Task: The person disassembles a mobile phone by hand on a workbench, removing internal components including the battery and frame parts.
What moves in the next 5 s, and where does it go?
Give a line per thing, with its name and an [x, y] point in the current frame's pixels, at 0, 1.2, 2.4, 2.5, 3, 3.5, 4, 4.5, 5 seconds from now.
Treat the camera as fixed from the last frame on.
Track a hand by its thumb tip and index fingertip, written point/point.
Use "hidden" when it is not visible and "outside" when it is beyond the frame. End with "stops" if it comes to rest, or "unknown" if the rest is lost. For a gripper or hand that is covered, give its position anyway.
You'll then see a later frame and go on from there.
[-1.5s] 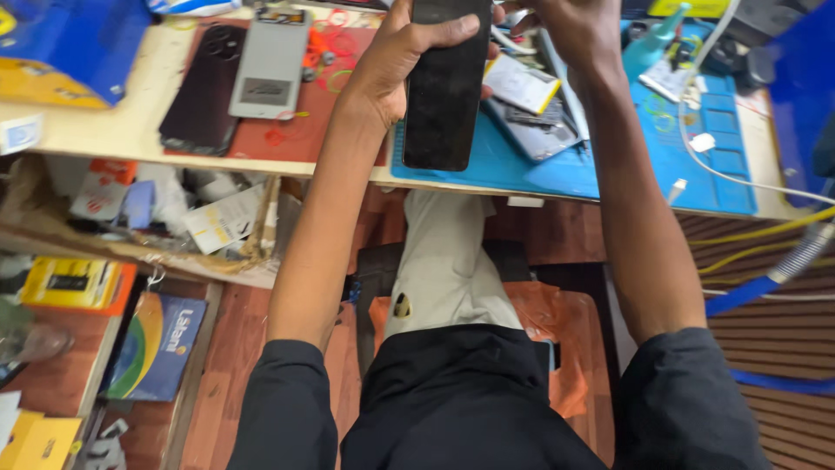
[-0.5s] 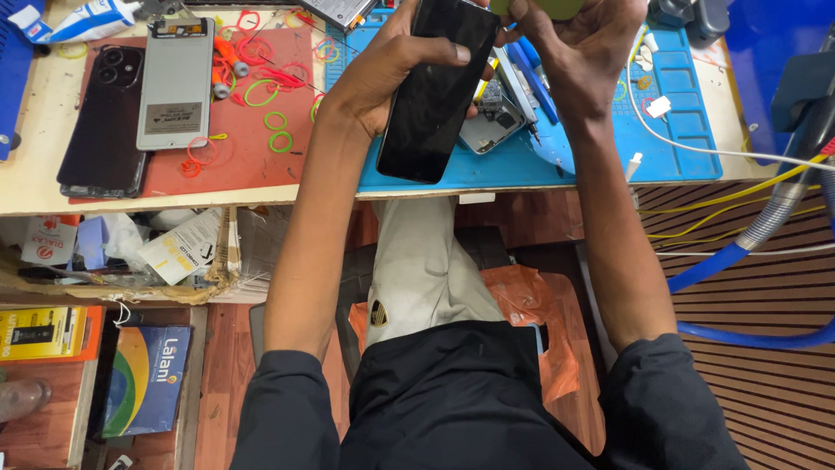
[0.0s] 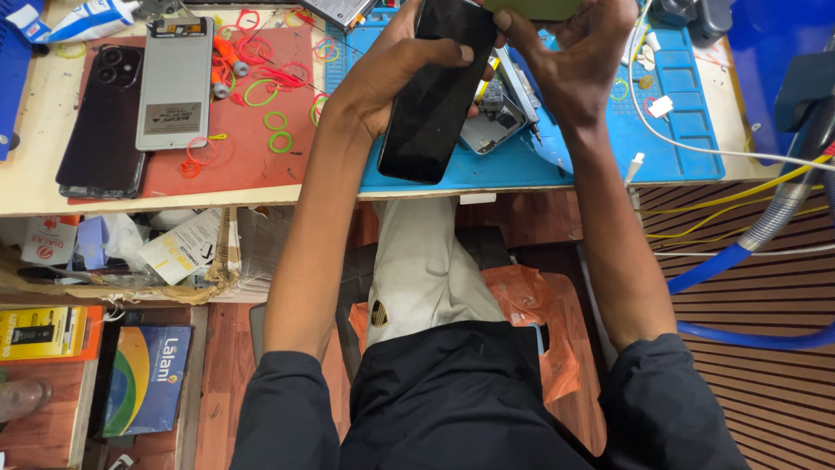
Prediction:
black phone display panel: [438, 89] [433, 84] [437, 81] [436, 81] [431, 78] [425, 76] [433, 80] [432, 80] [425, 79]
olive-green bottle with yellow label: [538, 9] [543, 21] [543, 19] [539, 18] [528, 21] [517, 23] [538, 20] [533, 22] [519, 25]
left hand: [468, 60]/outside [455, 34]/outside [460, 36]/outside [457, 33]/outside [448, 23]/outside [426, 8]/outside [444, 27]/outside [445, 31]/outside [431, 21]/outside
right hand: [506, 24]/outside [494, 4]/outside [494, 14]/[514, 13] [486, 9]/[511, 4] [482, 21]/[498, 16] [473, 29]/[487, 14] [488, 4]/outside [485, 13]/[497, 9] [473, 36]/[485, 23]

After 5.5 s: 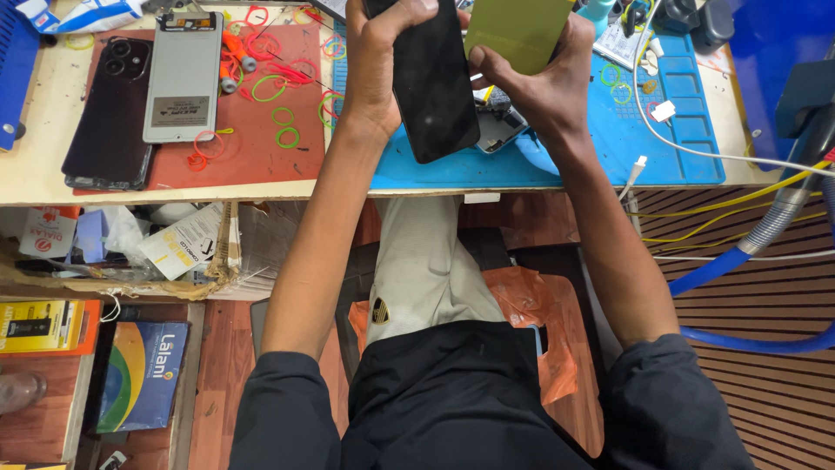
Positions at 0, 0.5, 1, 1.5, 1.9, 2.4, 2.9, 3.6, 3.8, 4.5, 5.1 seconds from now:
black phone display panel: [428, 76] [442, 58] [443, 49] [434, 40] [421, 40] [408, 35] [427, 23] [422, 93] [431, 106] [439, 101] [437, 87]
olive-green bottle with yellow label: [518, 29] [536, 21] [540, 12] [534, 13] [522, 16] [526, 17] [561, 13] [562, 20] [566, 23] [571, 22] [580, 19]
left hand: [426, 12]/outside [444, 5]/outside outside outside outside outside outside outside/[423, 25] [419, 61]/[468, 14] [474, 81]/outside [455, 63]/outside
right hand: [473, 45]/[477, 28] [490, 30]/[501, 12] [488, 31]/[496, 5] [484, 43]/[489, 12] [478, 61]/[479, 34] [488, 53]/[488, 43] [513, 20]/[524, 10] [513, 30]/[536, 11] [507, 37]/[523, 32] [506, 24]/[527, 17] [512, 28]/[536, 13]

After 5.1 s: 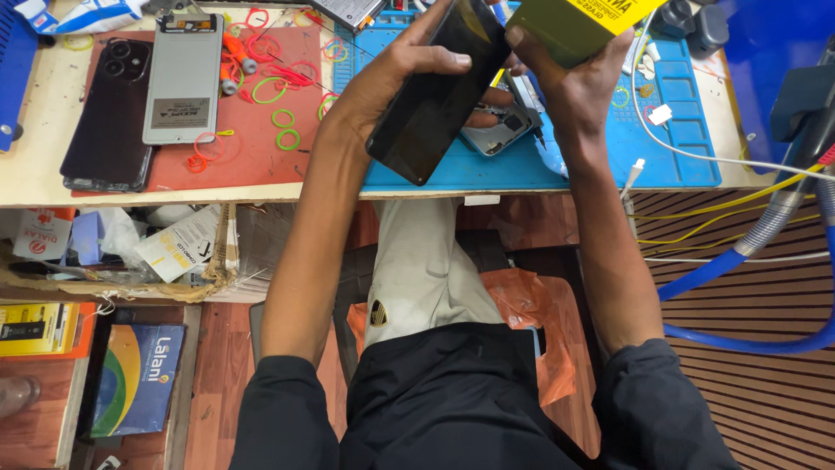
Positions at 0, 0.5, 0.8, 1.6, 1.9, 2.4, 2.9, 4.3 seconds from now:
olive-green bottle with yellow label: [581, 23] [577, 21] [586, 19] [591, 26] [577, 31] [571, 31] stops
left hand: [457, 66]/outside [462, 46]/[482, 5] [471, 57]/[494, 7] [474, 62]/[497, 14] [473, 65]/[492, 18] [470, 63]/[489, 22] [469, 65]/[492, 23] [456, 40]/[474, 15]
right hand: [514, 32]/[538, 17] [517, 30]/[528, 18] [515, 34]/[539, 14] [517, 37]/[565, 6] [513, 44]/[537, 28] [511, 41]/[520, 37] [520, 40]/[525, 33] [511, 34]/[517, 32]

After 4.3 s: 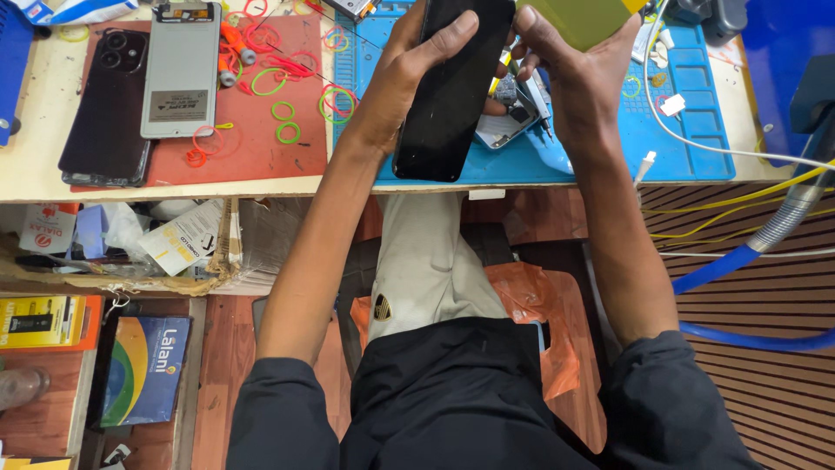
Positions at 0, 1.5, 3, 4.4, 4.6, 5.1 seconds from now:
black phone display panel: [451, 84] [440, 74] [401, 52] [438, 127] stops
olive-green bottle with yellow label: [582, 17] [541, 23] [527, 30] [559, 25] stops
left hand: [466, 23]/outside outside [322, 0]/outside [489, 88]/[511, 35] [488, 90]/[509, 27] [489, 95]/[513, 30]
right hand: [524, 16]/[529, 14] [486, 55]/[490, 39] [480, 71]/[488, 43] [509, 39]/[524, 30] [509, 42]/[527, 25] [511, 41]/[530, 25]

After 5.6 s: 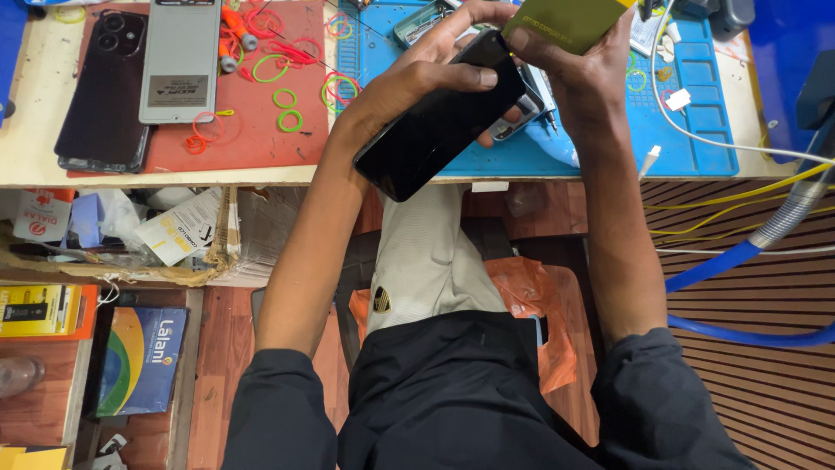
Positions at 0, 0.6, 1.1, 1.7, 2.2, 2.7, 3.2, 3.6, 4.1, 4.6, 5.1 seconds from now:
black phone display panel: [441, 115] [442, 97] [431, 83] [414, 63] [436, 62] [445, 52] [482, 35] [527, 23] [525, 25] [509, 32] [495, 45]
silver phone mid-frame: hidden hidden hidden hidden hidden hidden hidden [495, 26] [493, 28] [477, 35] [454, 45]
olive-green bottle with yellow label: [569, 18] [573, 17] [579, 17] [533, 2] [534, 1] hidden hidden hidden hidden hidden hidden
left hand: [492, 81]/[517, 8] [477, 48]/[498, 1] outside outside outside [448, 19]/outside [494, 53]/outside [520, 75]/outside [521, 59]/outside [494, 49]/outside [439, 52]/outside
right hand: [514, 36]/[539, 13] [516, 28]/outside [533, 16]/[536, 14] outside [441, 101]/outside [453, 91]/outside [484, 65]/outside [538, 34]/outside [533, 32]/outside [526, 33]/outside [515, 40]/outside

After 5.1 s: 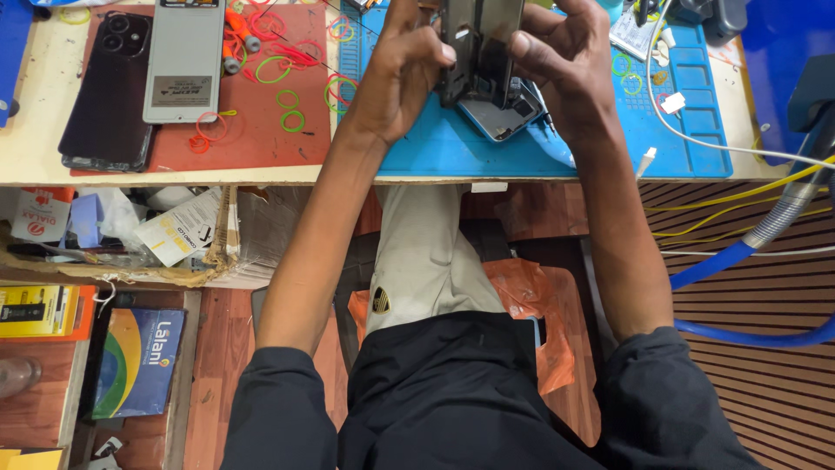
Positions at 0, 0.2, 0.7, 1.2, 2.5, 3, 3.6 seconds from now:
black phone display panel: [496, 47] [498, 45] [522, 39] [482, 52] [547, 51] [545, 57] [545, 57]
silver phone mid-frame: [455, 47] [443, 48] [418, 44] stops
left hand: [441, 55]/outside [424, 42]/outside outside outside stops
right hand: [515, 42]/outside [532, 28]/outside [567, 13]/[564, 23] [513, 54]/[496, 9] outside/[499, 17] outside/[495, 22] outside/[498, 23]

